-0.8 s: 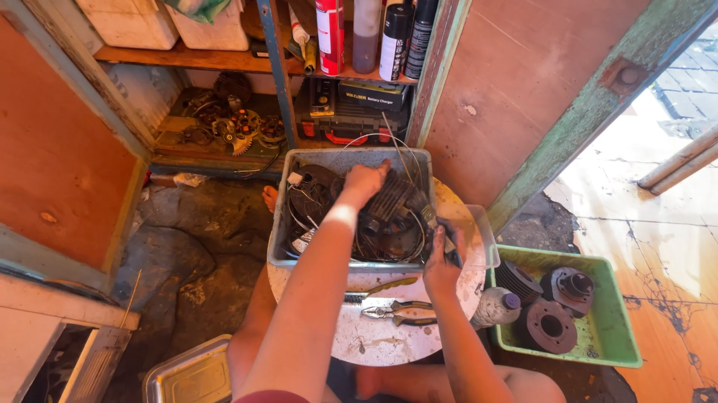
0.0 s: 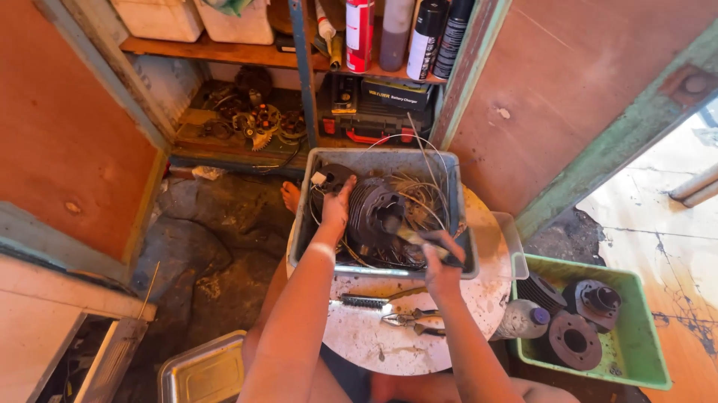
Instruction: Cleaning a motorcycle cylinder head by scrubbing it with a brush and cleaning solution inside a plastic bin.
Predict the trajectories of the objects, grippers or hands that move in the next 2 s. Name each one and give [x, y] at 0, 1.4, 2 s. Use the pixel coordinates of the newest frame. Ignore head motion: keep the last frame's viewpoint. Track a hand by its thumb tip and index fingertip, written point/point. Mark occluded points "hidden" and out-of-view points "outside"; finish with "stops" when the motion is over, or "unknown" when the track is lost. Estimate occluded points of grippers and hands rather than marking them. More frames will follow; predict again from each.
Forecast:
right hand: [425, 242]/[420, 236] [403, 242]/[407, 227] [405, 251]/[425, 225]

